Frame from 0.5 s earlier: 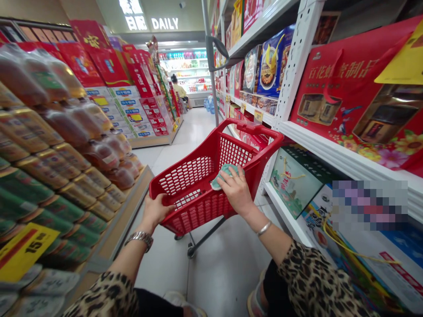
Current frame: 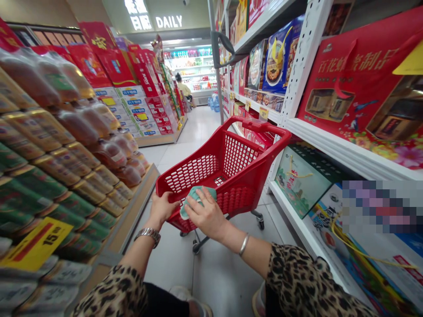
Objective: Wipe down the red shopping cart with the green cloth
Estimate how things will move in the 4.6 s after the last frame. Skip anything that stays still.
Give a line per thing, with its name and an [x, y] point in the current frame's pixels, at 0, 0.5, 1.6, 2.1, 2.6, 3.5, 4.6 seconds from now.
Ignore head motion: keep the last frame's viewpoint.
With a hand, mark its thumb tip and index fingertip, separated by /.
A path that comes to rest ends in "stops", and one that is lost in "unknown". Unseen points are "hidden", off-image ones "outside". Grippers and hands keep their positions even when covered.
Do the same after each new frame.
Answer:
red shopping cart: [218, 180] [217, 179] [240, 191] [247, 202] [246, 212] [238, 218] [240, 218]
green cloth: [197, 200] [212, 187] [249, 209] [257, 224] [246, 260] [214, 298] [202, 285]
left hand: [178, 201]/[170, 195] [178, 200]/[172, 195] [212, 226]/[205, 214] [216, 248]/[211, 235] [216, 259]/[209, 240] [203, 266]/[206, 243] [197, 262]/[203, 240]
right hand: [188, 211]/[184, 207] [206, 195]/[203, 193] [257, 219]/[241, 217] [268, 236]/[249, 231] [255, 272]/[236, 268] [219, 309]/[204, 308] [208, 290]/[198, 290]

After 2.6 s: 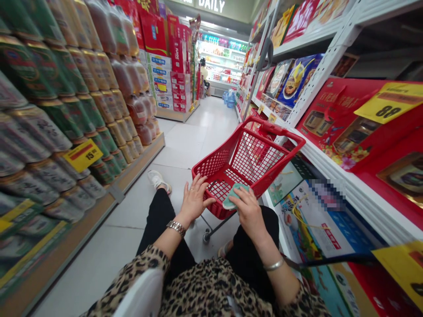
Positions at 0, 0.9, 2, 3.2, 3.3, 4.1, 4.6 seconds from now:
red shopping cart: [241, 172] [237, 171] [238, 171] [229, 169] [228, 169] [221, 168] [214, 165]
green cloth: [235, 195] [212, 206] [205, 201] [234, 181] [240, 176] [236, 168] [235, 165]
left hand: [212, 196]/[210, 186] [203, 198]/[208, 186] [201, 193]/[207, 183] [194, 188]/[184, 173] [190, 186]/[182, 171] [185, 178]/[178, 170] [174, 173]/[171, 166]
right hand: [238, 202]/[227, 198] [214, 212]/[204, 210] [208, 204]/[201, 203] [242, 188]/[230, 183] [249, 184]/[236, 178] [242, 173]/[231, 170] [238, 170]/[230, 166]

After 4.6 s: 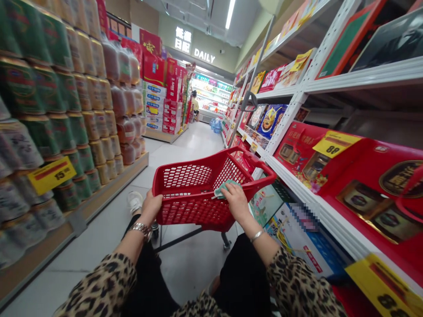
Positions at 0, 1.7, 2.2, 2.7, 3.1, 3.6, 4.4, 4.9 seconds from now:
red shopping cart: [205, 189] [205, 192] [206, 188] [204, 186] [204, 187] [207, 182] [211, 182] [208, 185]
green cloth: [225, 189] [235, 185] [259, 175] [247, 179] [237, 187] [240, 180] [248, 171] [238, 172]
left hand: [162, 197]/[159, 189] [158, 192]/[159, 186] [159, 179]/[150, 175] [211, 181]/[209, 178] [204, 177]/[197, 180] [213, 168]/[212, 165] [190, 168]/[193, 175] [184, 166]/[187, 171]
right hand: [228, 194]/[220, 190] [241, 189]/[231, 186] [263, 181]/[255, 177] [252, 181]/[246, 180] [247, 190]/[234, 189] [246, 184]/[234, 179] [251, 176]/[244, 169] [245, 175]/[235, 168]

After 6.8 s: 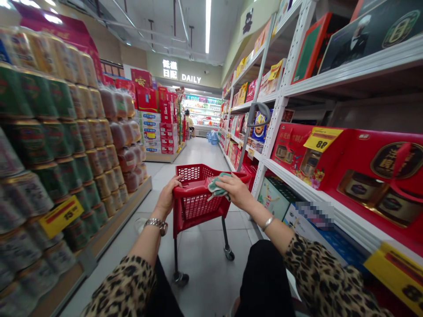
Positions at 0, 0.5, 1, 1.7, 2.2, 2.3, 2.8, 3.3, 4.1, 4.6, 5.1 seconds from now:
red shopping cart: [203, 198] [203, 198] [203, 199] [201, 199] [197, 198] [196, 199] [196, 201] [196, 201] [194, 200] [198, 201] [206, 205]
green cloth: [218, 186] [184, 195] [227, 187] [239, 185] [228, 195] [231, 195] [250, 117] [256, 74] [261, 116] [247, 99] [267, 93]
left hand: [177, 183]/[180, 189] [177, 185]/[180, 189] [176, 185]/[176, 192] [168, 182]/[172, 185] [172, 185]/[173, 189] [169, 185]/[171, 189] [168, 189]/[170, 191] [167, 195]/[170, 195] [169, 199]/[173, 195] [179, 203]/[181, 198] [191, 211]/[193, 204]
right hand: [225, 189]/[214, 185] [185, 200]/[176, 195] [236, 188]/[224, 179] [247, 189]/[237, 181] [234, 197]/[222, 190] [237, 196]/[224, 189] [249, 130]/[239, 120] [267, 79]/[255, 66] [258, 128]/[249, 120] [247, 106]/[238, 101] [260, 104]/[256, 103]

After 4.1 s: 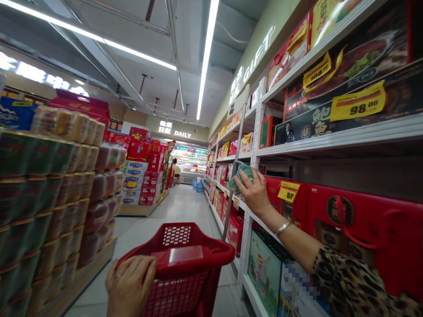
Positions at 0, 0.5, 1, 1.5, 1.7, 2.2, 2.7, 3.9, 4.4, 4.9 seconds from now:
red shopping cart: [178, 269] [183, 269] [192, 273] [196, 269] [198, 270] [197, 271] [197, 273] [190, 272] [187, 274] [192, 259]
green cloth: [241, 176] [229, 164] [243, 159] [243, 183] [238, 200] [238, 205] [244, 196] [181, 283] [225, 283] [212, 273]
left hand: [150, 268]/[154, 263] [161, 274]/[164, 266] [173, 285]/[177, 273] [188, 287]/[187, 272] [191, 287]/[188, 270] [192, 278]/[184, 263] [194, 276]/[185, 263] [149, 253]/[150, 262] [149, 239]/[144, 252] [189, 251]/[165, 245]
right hand: [240, 186]/[232, 179] [229, 169]/[223, 165] [239, 166]/[236, 165] [238, 192]/[235, 188] [239, 201]/[236, 199] [240, 210]/[234, 208] [243, 204]/[238, 202] [179, 292]/[171, 289] [228, 294]/[216, 293] [213, 279]/[203, 271]

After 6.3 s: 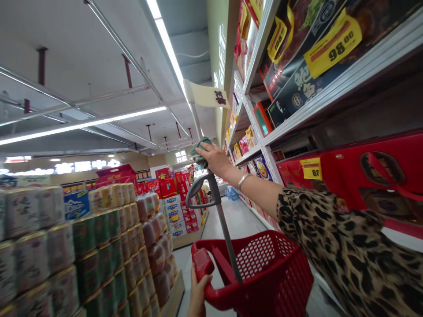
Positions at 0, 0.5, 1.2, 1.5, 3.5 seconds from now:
red shopping cart: [254, 273] [257, 283] [262, 285] [256, 285] hidden
green cloth: [201, 149] [206, 171] [222, 244] [229, 278] [253, 264]
right hand: [204, 156]/[194, 150] [210, 179]/[198, 173] [227, 254]/[215, 248] [235, 288]/[221, 282] [258, 270]/[249, 268]

